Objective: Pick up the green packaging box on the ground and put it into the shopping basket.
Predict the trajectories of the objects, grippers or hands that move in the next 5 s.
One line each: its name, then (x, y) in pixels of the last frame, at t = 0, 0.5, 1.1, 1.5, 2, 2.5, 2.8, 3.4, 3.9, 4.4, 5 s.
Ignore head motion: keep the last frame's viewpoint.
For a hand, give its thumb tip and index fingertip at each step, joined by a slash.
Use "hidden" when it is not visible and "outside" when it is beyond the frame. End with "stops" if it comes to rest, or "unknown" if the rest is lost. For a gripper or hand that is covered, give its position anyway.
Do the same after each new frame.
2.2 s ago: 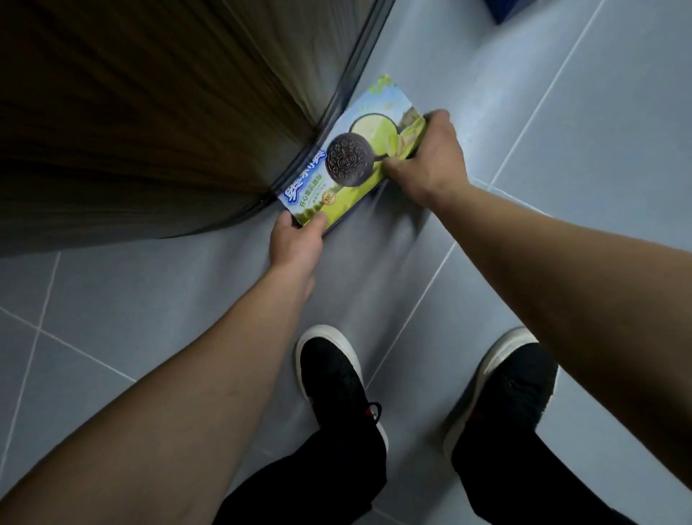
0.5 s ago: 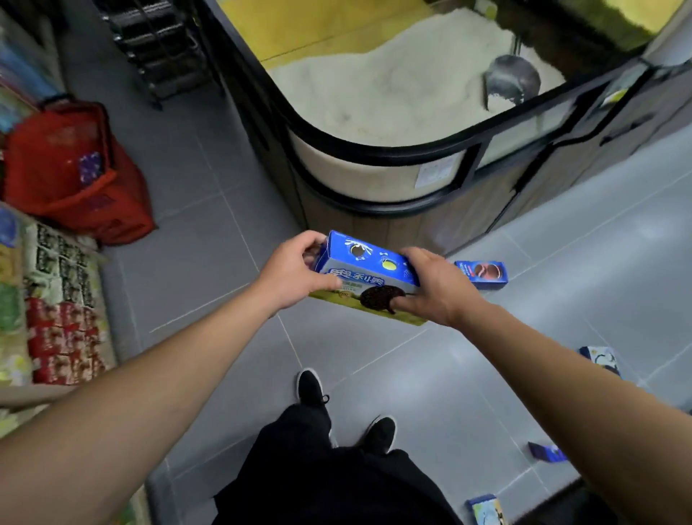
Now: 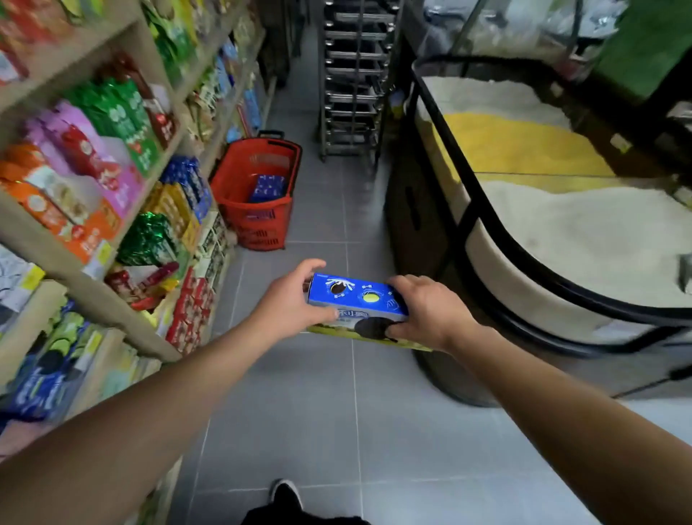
light green Oreo box: (359, 306) (249, 260) (268, 199) (259, 164) (255, 138) (248, 129) (247, 146) (245, 185) (249, 195) stops
left hand: (339, 318)/(328, 267) (216, 265)/(205, 235) (252, 183)/(243, 174) (242, 132)/(237, 135) (240, 116)/(235, 110) (245, 104)/(233, 108) (245, 129)/(233, 129) (247, 175)/(236, 176) (252, 184)/(240, 188) (252, 143)/(242, 150) (275, 147)/(262, 157)
right hand: (383, 330)/(384, 286) (257, 255)/(257, 223) (279, 180)/(279, 168) (266, 147)/(268, 137) (260, 118)/(259, 112) (257, 105)/(248, 102) (252, 121)/(239, 118) (251, 166)/(240, 163) (257, 177)/(245, 175) (258, 140)/(246, 140) (269, 142)/(249, 146)

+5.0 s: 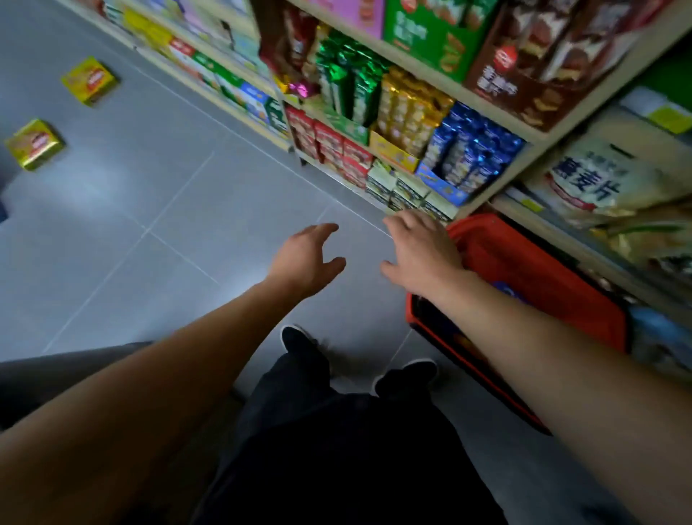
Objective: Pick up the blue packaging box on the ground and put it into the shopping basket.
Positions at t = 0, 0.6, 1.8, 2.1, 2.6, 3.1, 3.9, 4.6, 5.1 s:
left hand: (343, 258)/(334, 224) (42, 228)/(17, 209) outside outside outside outside outside outside outside
right hand: (380, 263)/(388, 221) (100, 208)/(86, 174) outside outside outside outside outside outside outside

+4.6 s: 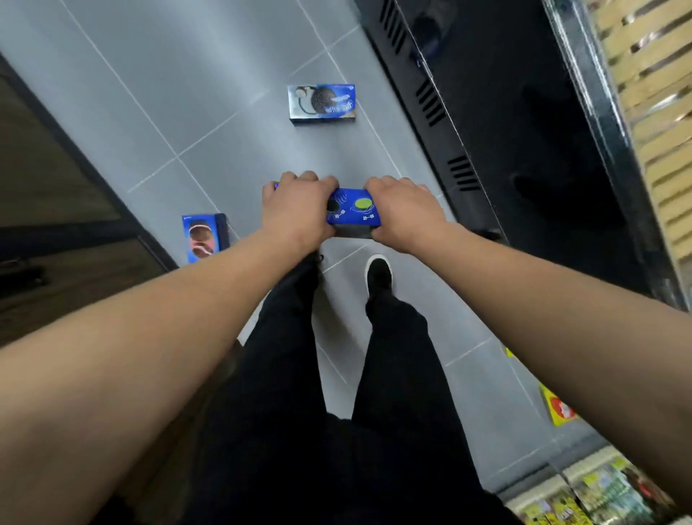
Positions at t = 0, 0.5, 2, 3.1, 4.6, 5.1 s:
blue matcha Oreo box: (348, 207) (312, 352) outside outside outside outside
left hand: (334, 223)/(332, 195) (313, 409)/(285, 384) outside outside outside outside
right hand: (372, 227)/(371, 196) (345, 377)/(323, 344) outside outside outside outside

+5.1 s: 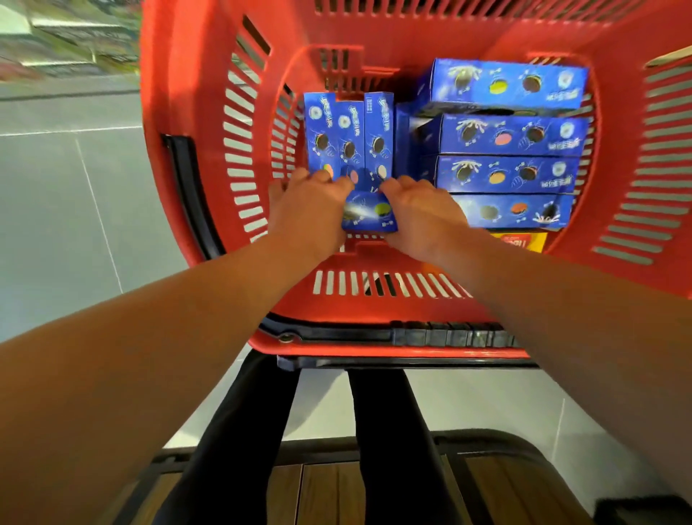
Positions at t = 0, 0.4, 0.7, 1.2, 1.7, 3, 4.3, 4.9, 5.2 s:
blue matcha Oreo box: (370, 211) (375, 206) (378, 207) (360, 247) stops
left hand: (337, 231)/(347, 183) (364, 236)/(350, 178) (340, 220)/(337, 171) outside/(96, 434) unknown
right hand: (386, 235)/(383, 191) (389, 242)/(389, 175) (408, 241)/(408, 178) outside/(372, 374) unknown

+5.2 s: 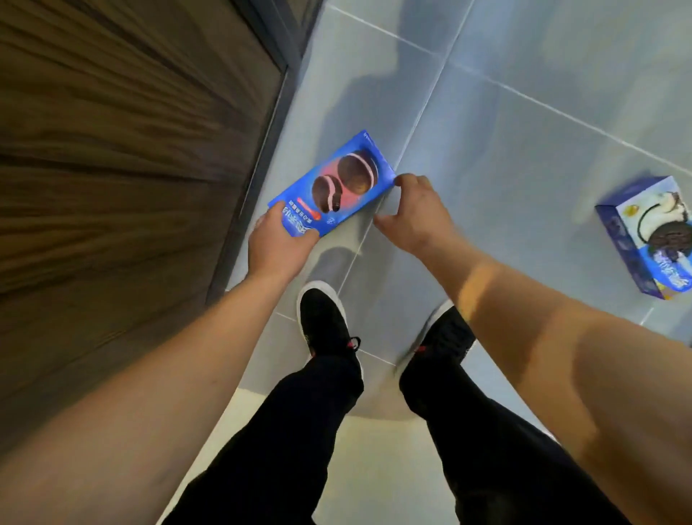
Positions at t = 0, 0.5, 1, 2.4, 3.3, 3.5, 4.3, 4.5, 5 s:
blue and pink Oreo cake box: (331, 187) (341, 197) (406, 259) hidden hidden outside outside outside outside
left hand: (316, 235)/(296, 215) (320, 224)/(302, 221) (259, 462)/(223, 364) unknown
right hand: (378, 216)/(394, 188) (368, 199)/(388, 181) (606, 369)/(675, 306) unknown

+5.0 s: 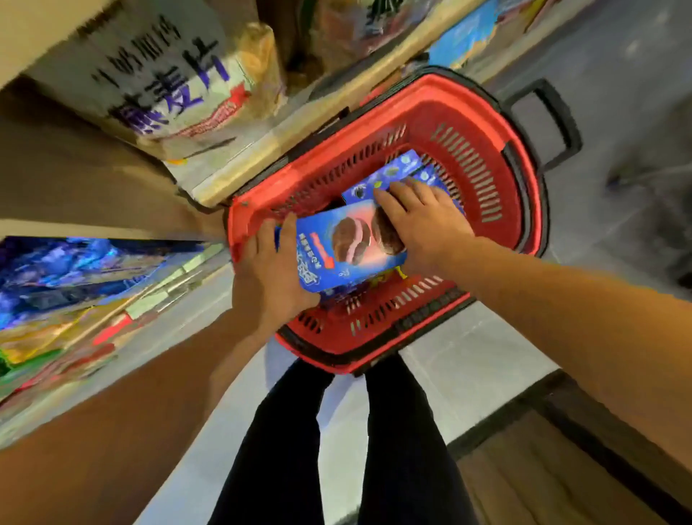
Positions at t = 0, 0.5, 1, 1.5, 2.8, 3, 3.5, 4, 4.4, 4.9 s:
blue and pink Oreo cake box: (348, 242) (327, 244) (311, 268) (311, 268) hidden hidden hidden hidden hidden hidden
left hand: (316, 299)/(289, 219) (317, 279)/(288, 226) (296, 313)/(263, 263) outside outside outside outside outside outside outside
right hand: (404, 266)/(380, 188) (364, 249)/(338, 201) (357, 299)/(348, 229) outside/(195, 433) outside outside outside outside outside outside

